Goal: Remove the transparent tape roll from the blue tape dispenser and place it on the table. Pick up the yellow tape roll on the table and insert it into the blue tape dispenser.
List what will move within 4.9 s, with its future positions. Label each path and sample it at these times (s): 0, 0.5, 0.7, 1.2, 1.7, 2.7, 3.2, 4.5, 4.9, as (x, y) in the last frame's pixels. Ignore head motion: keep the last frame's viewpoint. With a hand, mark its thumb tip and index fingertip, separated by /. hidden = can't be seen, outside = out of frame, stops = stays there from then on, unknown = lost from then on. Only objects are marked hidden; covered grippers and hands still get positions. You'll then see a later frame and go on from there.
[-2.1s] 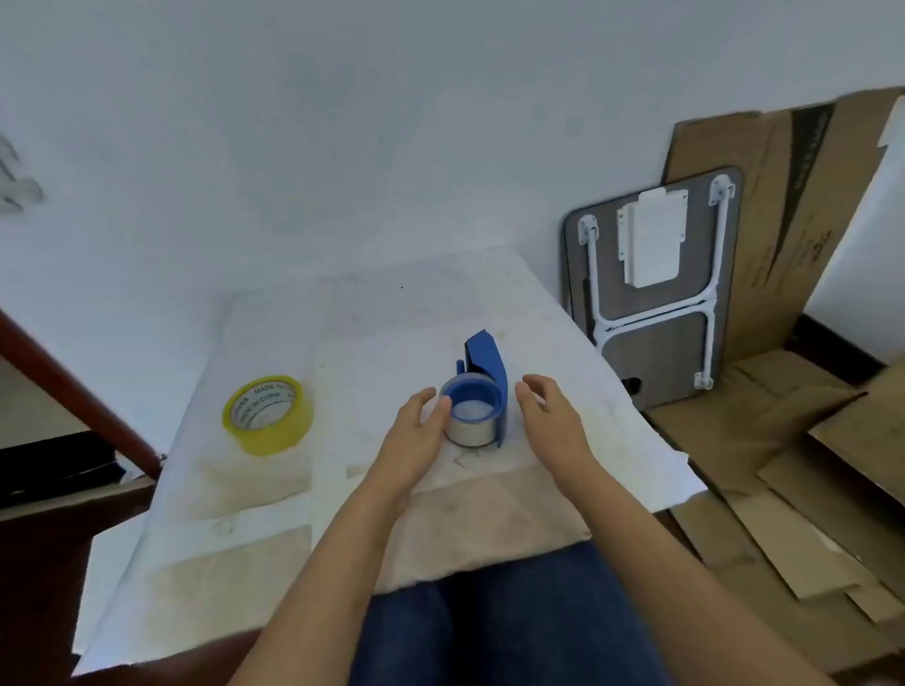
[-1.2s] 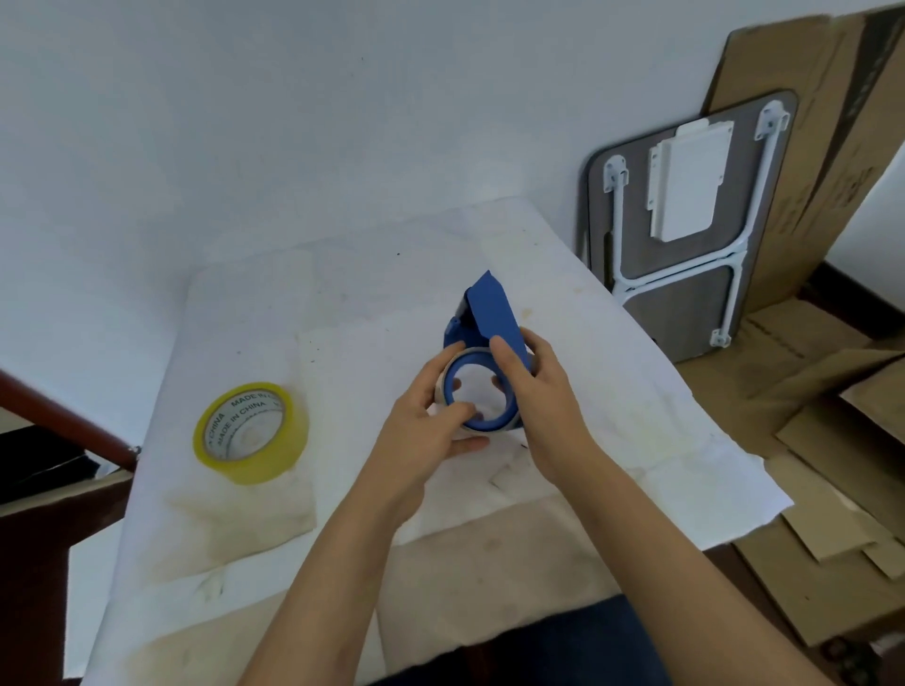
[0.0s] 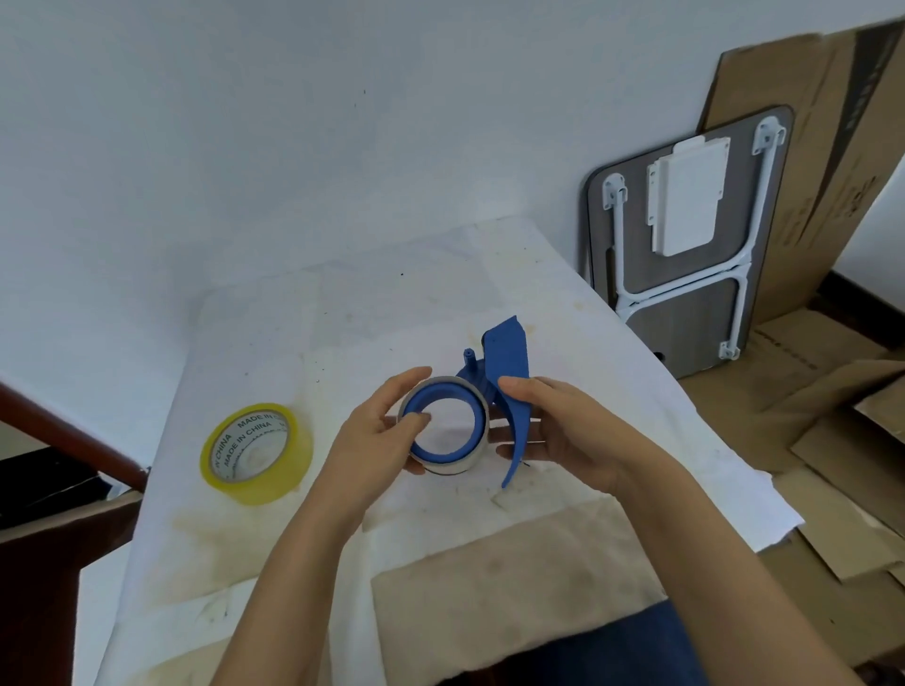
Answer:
blue tape dispenser: (492, 390) (501, 380) (505, 384) (506, 354) (496, 328) (438, 429) (435, 444) (461, 429) (468, 417)
transparent tape roll: (444, 424) (453, 403) (458, 406) (395, 376) (390, 310) (381, 321) stops
yellow tape roll: (256, 451) (256, 451) (256, 451) (256, 451) (256, 451) (256, 451) (256, 451) (378, 425) (340, 416)
left hand: (420, 407)/(435, 364) (481, 436)/(437, 342) (480, 445)/(441, 341) (429, 383)/(382, 342) (412, 326)/(371, 275) (322, 417)/(317, 375) (305, 449)/(235, 387) (387, 427)/(356, 375) (378, 407)/(309, 371)
right hand: (495, 385)/(490, 394) (498, 377)/(495, 370) (511, 346)/(494, 361) (502, 323)/(524, 313) (473, 318)/(509, 292) (437, 362)/(442, 395) (415, 404)/(444, 408) (448, 393)/(468, 394) (473, 368)/(464, 386)

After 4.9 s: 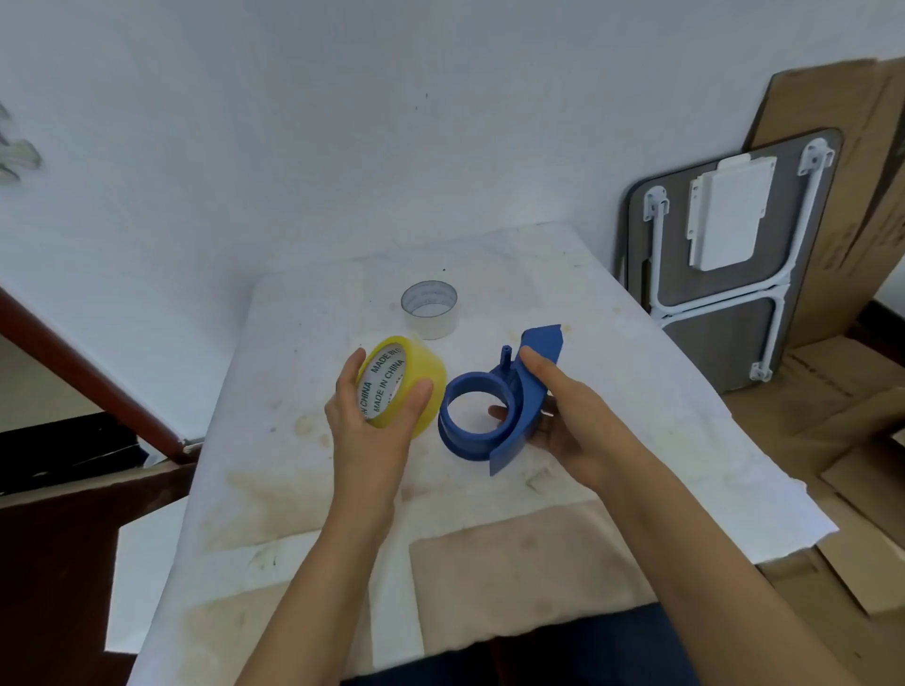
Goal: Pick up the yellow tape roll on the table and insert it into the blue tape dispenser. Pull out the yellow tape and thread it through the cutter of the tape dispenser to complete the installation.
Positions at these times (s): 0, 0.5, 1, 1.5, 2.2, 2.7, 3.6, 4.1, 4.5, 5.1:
blue tape dispenser: (509, 402) (517, 402) (512, 401) (519, 398) (520, 400) (518, 396) (517, 411) (528, 391) (509, 388) (483, 376)
yellow tape roll: (399, 385) (396, 405) (391, 406) (391, 406) (449, 391) (469, 409) (473, 450) (498, 449) (499, 451) (482, 432)
left hand: (431, 381)/(367, 345) (432, 408)/(389, 360) (442, 408)/(456, 379) (412, 389)/(389, 339) (478, 439)/(422, 329) (507, 452)/(464, 348) (437, 392)/(471, 436) (480, 419)/(504, 427) (497, 424)/(516, 426) (486, 418)/(501, 402)
right hand: (519, 355)/(506, 374) (518, 357)/(526, 371) (518, 367)/(520, 373) (531, 365)/(530, 369) (525, 372)/(529, 370) (519, 367)/(514, 372) (532, 388)/(502, 375) (568, 345)/(524, 341) (543, 342)/(540, 322) (495, 373)/(499, 376)

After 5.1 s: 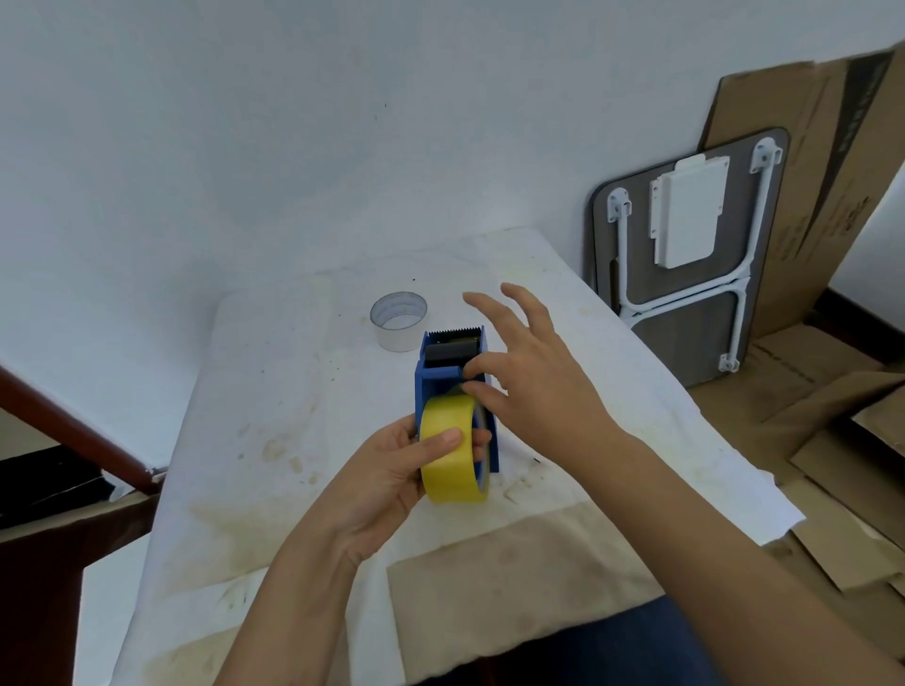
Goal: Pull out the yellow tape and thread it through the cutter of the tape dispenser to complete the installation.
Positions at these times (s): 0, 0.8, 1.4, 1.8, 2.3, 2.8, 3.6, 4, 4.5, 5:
blue tape dispenser: (452, 389) (461, 386) (462, 387) (464, 393) (454, 407) (462, 414) (465, 414) (466, 408) (472, 403) (496, 409)
yellow tape roll: (454, 447) (465, 449) (467, 447) (469, 452) (476, 465) (482, 471) (475, 475) (473, 467) (476, 467) (502, 477)
left hand: (458, 433)/(473, 414) (467, 441)/(485, 416) (477, 465)/(480, 418) (463, 417)/(453, 405) (486, 433)/(464, 379) (489, 432)/(464, 383) (489, 436)/(468, 380) (490, 451)/(464, 380) (488, 440)/(469, 381) (504, 487)/(482, 387)
right hand: (465, 385)/(469, 388) (481, 370)/(484, 371) (485, 356)/(486, 357) (484, 354)/(483, 357) (467, 358)/(468, 361) (477, 336)/(478, 342) (471, 345)/(478, 351) (477, 338)/(484, 346) (488, 323)/(494, 332) (507, 322)/(515, 332)

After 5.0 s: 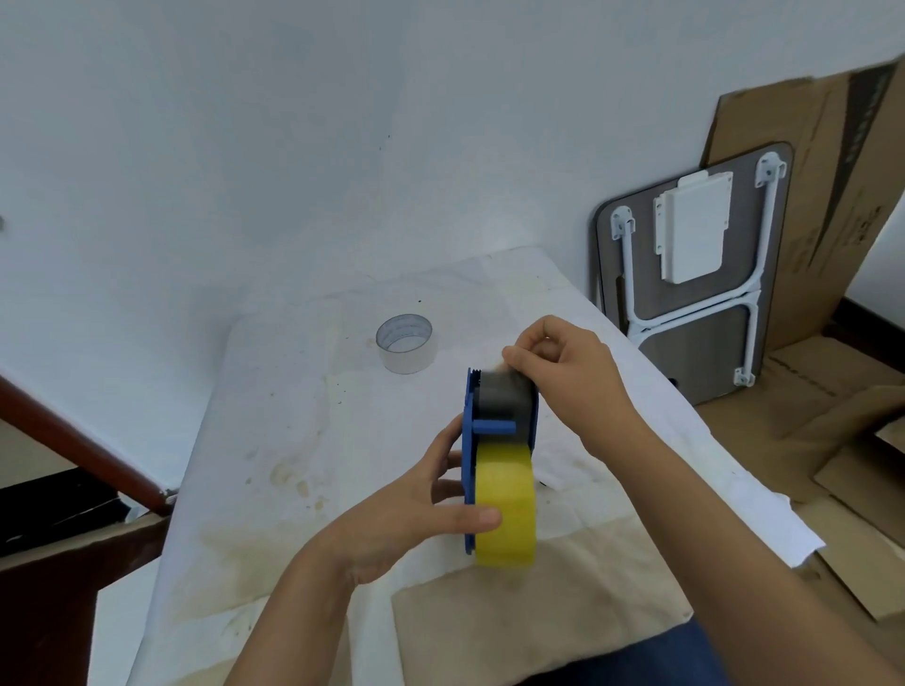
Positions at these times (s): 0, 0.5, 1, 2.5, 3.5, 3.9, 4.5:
blue tape dispenser: (498, 434) (488, 444) (486, 451) (499, 427) (472, 376) (461, 336) (501, 299)
yellow tape roll: (505, 504) (492, 501) (483, 508) (465, 490) hidden hidden (565, 303)
left hand: (506, 515)/(484, 411) (495, 496)/(475, 398) (503, 484)/(487, 402) (468, 407)/(503, 375) (420, 356)/(425, 336) (412, 313)/(413, 316) (454, 302)/(452, 306)
right hand: (508, 346)/(515, 356) (502, 341)/(509, 351) (497, 372)/(497, 368) (516, 343)/(450, 403) (461, 344)/(482, 342) (468, 332)/(479, 299) (505, 305)/(500, 277)

